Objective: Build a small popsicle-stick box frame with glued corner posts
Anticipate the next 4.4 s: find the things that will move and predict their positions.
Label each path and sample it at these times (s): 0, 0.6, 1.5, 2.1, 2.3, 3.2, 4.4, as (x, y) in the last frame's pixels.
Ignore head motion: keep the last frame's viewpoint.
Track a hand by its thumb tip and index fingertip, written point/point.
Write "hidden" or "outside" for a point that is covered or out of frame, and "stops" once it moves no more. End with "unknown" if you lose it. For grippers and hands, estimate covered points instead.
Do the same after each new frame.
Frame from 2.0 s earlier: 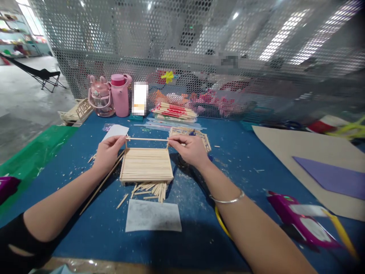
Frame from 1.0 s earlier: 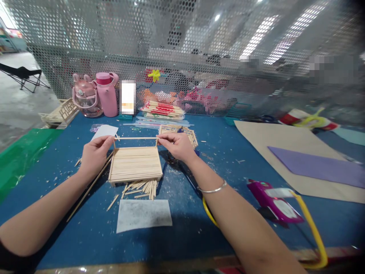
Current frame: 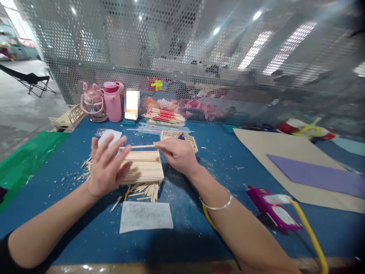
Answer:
thin wooden stick: (140, 147) (142, 181) (161, 181) (166, 191) (166, 194) (166, 192) (147, 179)
blue-handled cutting pliers: (180, 170) (180, 169) (188, 151) (191, 167) (189, 168) (186, 167) (162, 181)
left hand: (130, 162)/(133, 148) (144, 183)/(148, 178) (167, 179)/(168, 184) (171, 189)/(167, 203) (170, 193)/(165, 208) (171, 190)/(168, 203) (149, 180)/(153, 178)
right hand: (160, 147)/(152, 147) (180, 166)/(182, 170) (202, 163)/(197, 160) (214, 161)/(194, 155) (190, 160)/(189, 168) (187, 213)/(158, 170) (172, 195)/(158, 160)

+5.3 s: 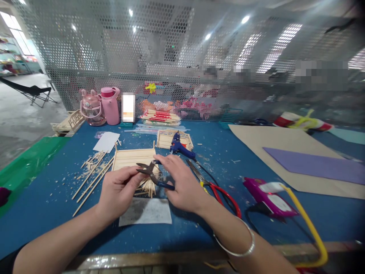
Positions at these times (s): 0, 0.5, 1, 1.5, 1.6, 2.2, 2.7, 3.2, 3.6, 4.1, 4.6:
thin wooden stick: (141, 172) (141, 173) (140, 170) (141, 170) (141, 169) (141, 170) (140, 169) (139, 169) (138, 171) (140, 168) (152, 158)
blue-handled cutting pliers: (155, 173) (153, 173) (155, 172) (156, 172) (156, 173) (154, 172) (154, 171) (154, 172) (157, 167) (175, 169) (167, 173)
left hand: (144, 174)/(149, 172) (143, 173)/(149, 173) (143, 171)/(147, 173) (144, 171)/(149, 172) (144, 171)/(148, 172) (143, 171)/(146, 172) (143, 171)/(146, 171) (143, 170)/(146, 170) (142, 171)/(146, 175) (144, 169)/(148, 169) (147, 163)/(152, 152)
right hand: (167, 185)/(152, 158) (165, 185)/(152, 163) (161, 184)/(149, 170) (169, 198)/(145, 186) (169, 197)/(143, 180) (165, 188)/(149, 163) (161, 187)/(150, 165) (162, 186)/(147, 168) (167, 196)/(149, 181) (175, 180)/(178, 169) (157, 157)/(152, 162)

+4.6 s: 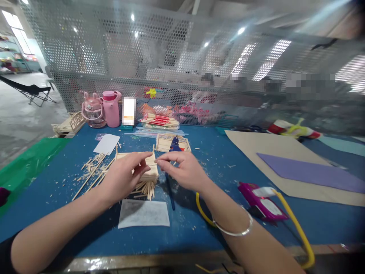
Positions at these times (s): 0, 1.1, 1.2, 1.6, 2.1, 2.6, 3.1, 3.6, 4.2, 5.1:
thin wooden stick: (152, 161) (135, 144) (135, 144) (137, 145) (137, 144) (137, 144) (136, 144) (136, 144) (136, 143) (135, 163)
left hand: (147, 166)/(152, 156) (118, 144)/(118, 143) (118, 144)/(118, 143) (117, 144)/(118, 144) (118, 144)/(118, 143) (117, 144)/(118, 144) (113, 146)/(118, 142) (118, 144)/(118, 143) (114, 142)/(115, 142) (133, 164)/(137, 155)
right hand: (157, 161)/(152, 166) (152, 143)/(150, 145) (152, 143)/(150, 145) (157, 145)/(155, 143) (156, 146)/(153, 144) (155, 147)/(153, 145) (155, 145)/(153, 144) (155, 146)/(153, 145) (157, 142)/(155, 144) (136, 165)/(135, 170)

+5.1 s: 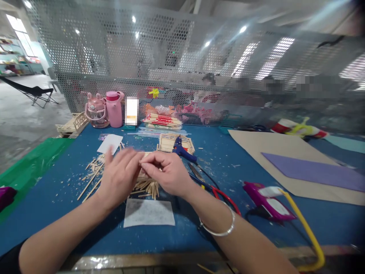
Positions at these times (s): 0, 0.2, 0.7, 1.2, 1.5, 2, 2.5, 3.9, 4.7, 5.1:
thin wooden stick: (140, 162) (144, 164) (141, 171) (141, 163) (146, 163) (146, 178) (149, 181) (150, 186) (149, 180) (148, 178)
red and yellow scissors: (208, 189) (208, 189) (206, 188) (243, 184) (191, 166) (167, 192) (167, 197) (168, 206) (172, 197) (172, 190)
left hand: (138, 163)/(142, 154) (138, 168)/(143, 165) (141, 173)/(142, 171) (142, 165)/(144, 167) (143, 163)/(149, 160) (141, 178)/(150, 177) (143, 183)/(153, 183) (140, 186)/(154, 190) (147, 181)/(150, 180) (145, 179)/(150, 179)
right hand: (142, 164)/(140, 169) (152, 177)/(146, 166) (215, 202)/(210, 191) (242, 193)/(229, 174) (169, 169)/(173, 156) (148, 216)/(152, 173) (149, 225)/(151, 176) (151, 228)/(148, 181) (156, 202)/(152, 179) (153, 212)/(155, 170)

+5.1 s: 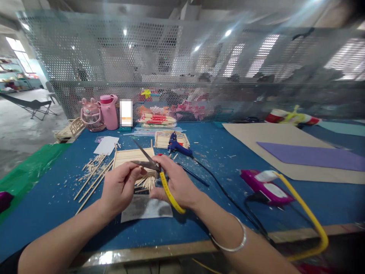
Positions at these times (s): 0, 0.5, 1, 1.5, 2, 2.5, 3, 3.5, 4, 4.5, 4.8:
red and yellow scissors: (160, 170) (159, 176) (158, 176) (159, 178) (158, 178) (159, 173) (158, 175) (157, 179) (162, 170) (166, 169) (160, 170)
left hand: (138, 168)/(143, 169) (136, 172)/(144, 171) (135, 174)/(143, 171) (137, 171)/(144, 171) (138, 170)/(144, 170) (138, 168)/(141, 165) (139, 171)/(143, 168) (136, 175)/(143, 172) (141, 169)/(145, 169) (139, 167)/(145, 160) (142, 163)/(144, 168)
right hand: (147, 199)/(149, 161) (144, 211)/(145, 167) (145, 210)/(144, 167) (147, 197)/(144, 168) (146, 190)/(143, 172) (145, 200)/(146, 164) (144, 207)/(145, 167) (142, 211)/(145, 169) (152, 184)/(147, 164) (151, 187)/(147, 162) (144, 194)/(146, 164)

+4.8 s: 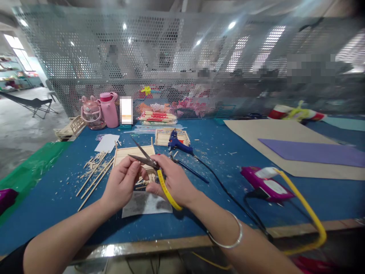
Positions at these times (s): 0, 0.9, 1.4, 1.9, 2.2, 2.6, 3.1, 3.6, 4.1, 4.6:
thin wooden stick: (141, 165) (140, 169) (140, 167) (141, 165) (148, 169) (162, 145) (146, 134) (133, 135) (134, 139) (134, 138)
red and yellow scissors: (158, 167) (156, 171) (155, 174) (182, 149) (194, 164) (196, 167) stops
left hand: (142, 161)/(144, 165) (143, 165)/(144, 168) (142, 163)/(145, 168) (141, 164)/(145, 161) (144, 173)/(153, 169) (147, 155)/(154, 146) (144, 137)/(148, 130) (107, 132)/(113, 135) (116, 139)/(117, 139) (117, 140)/(117, 140)
right hand: (144, 190)/(146, 161) (143, 192)/(144, 165) (144, 191)/(142, 171) (178, 159)/(177, 147) (199, 175)/(191, 163) (175, 148)/(171, 144) (149, 136)/(145, 137) (154, 134)/(151, 135) stops

